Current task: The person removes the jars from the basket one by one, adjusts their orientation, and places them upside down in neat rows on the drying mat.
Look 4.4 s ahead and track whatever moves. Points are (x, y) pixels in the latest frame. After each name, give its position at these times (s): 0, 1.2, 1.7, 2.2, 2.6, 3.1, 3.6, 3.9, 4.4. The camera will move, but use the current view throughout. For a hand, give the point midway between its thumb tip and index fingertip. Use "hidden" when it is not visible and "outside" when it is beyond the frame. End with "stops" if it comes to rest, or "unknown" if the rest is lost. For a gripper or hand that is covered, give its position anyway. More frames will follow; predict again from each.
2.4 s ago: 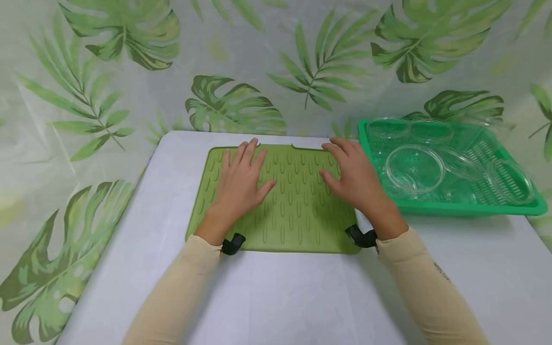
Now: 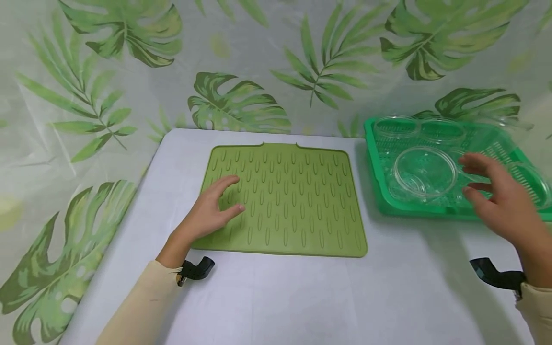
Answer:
clear plastic jar: (423, 177) (418, 172) (424, 164) (400, 150) (375, 143) (356, 141) (347, 139) (343, 141) (333, 146)
left hand: (246, 192) (250, 199) (250, 198) (258, 189) (264, 180) (268, 171) (269, 170) (270, 169) (275, 166)
right hand: (461, 169) (427, 170) (433, 158) (408, 145) (380, 141) (361, 139) (351, 137) (347, 138) (335, 145)

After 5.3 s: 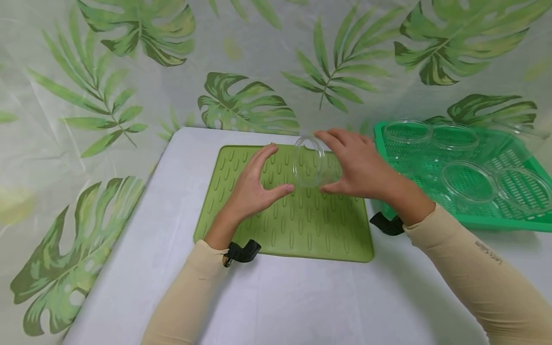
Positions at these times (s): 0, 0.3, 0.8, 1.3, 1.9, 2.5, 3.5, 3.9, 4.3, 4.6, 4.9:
clear plastic jar: (323, 162) (317, 166) (310, 170) (305, 172) (303, 173) (301, 171) (298, 163) (298, 162) (298, 161) stops
right hand: (320, 163) (316, 166) (307, 172) (304, 173) (301, 177) (299, 176) (321, 159) (323, 158) (322, 155) (321, 149) (319, 146)

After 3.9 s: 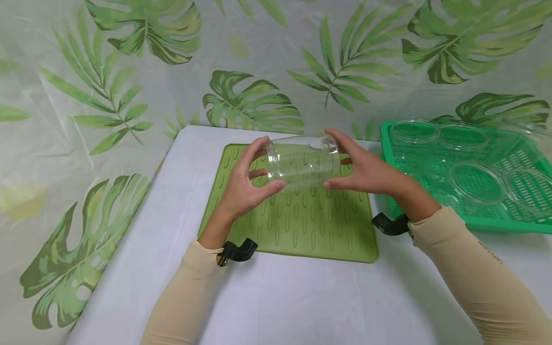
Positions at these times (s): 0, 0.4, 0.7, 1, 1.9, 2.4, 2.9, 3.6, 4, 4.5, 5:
clear plastic jar: (303, 161) (302, 160) (300, 160) (298, 159) (310, 160) (315, 158) (314, 157) (307, 153) (293, 149) (279, 148) (271, 147)
left hand: (279, 161) (276, 159) (275, 156) (272, 156) (229, 200) (228, 222) stops
right hand: (327, 157) (327, 154) (325, 148) (324, 145) (335, 145) (339, 141) (335, 142) (321, 139) (305, 134) (290, 133) (283, 132)

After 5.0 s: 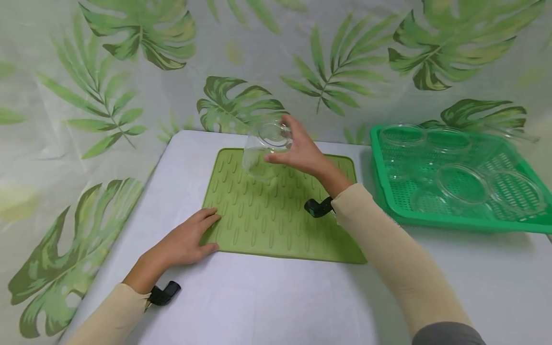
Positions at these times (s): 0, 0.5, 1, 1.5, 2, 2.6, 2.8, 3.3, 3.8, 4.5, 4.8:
clear plastic jar: (265, 150) (251, 149) (240, 147) (233, 149) (232, 150) (231, 154) (230, 155) (230, 155) stops
right hand: (276, 136) (261, 135) (250, 134) (241, 137) (241, 140) (238, 144) (237, 145) (238, 145) (238, 144) (243, 139) (251, 134)

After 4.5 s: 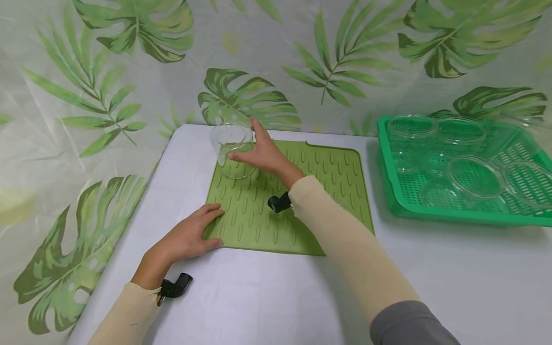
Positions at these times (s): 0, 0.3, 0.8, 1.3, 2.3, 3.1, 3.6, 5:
right hand: (244, 134) (253, 128) (287, 127) (312, 141) (370, 164) (395, 131) (416, 114) (420, 124)

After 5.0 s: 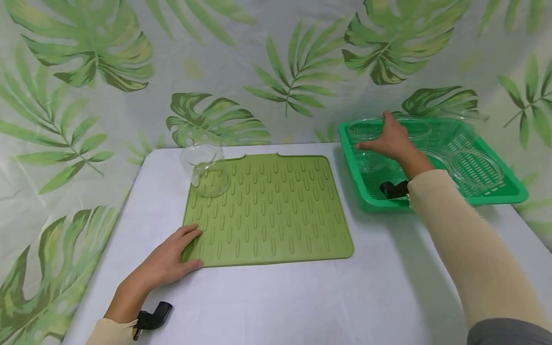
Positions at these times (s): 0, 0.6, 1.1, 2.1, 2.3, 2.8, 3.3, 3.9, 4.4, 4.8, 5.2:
clear plastic jar: (368, 146) (369, 140) (369, 138) (367, 141) (366, 138) (362, 119) (357, 120) (351, 121) (340, 116) (312, 129) (292, 153)
right hand: (373, 126) (376, 120) (375, 118) (374, 128) (374, 124) (371, 106) unknown

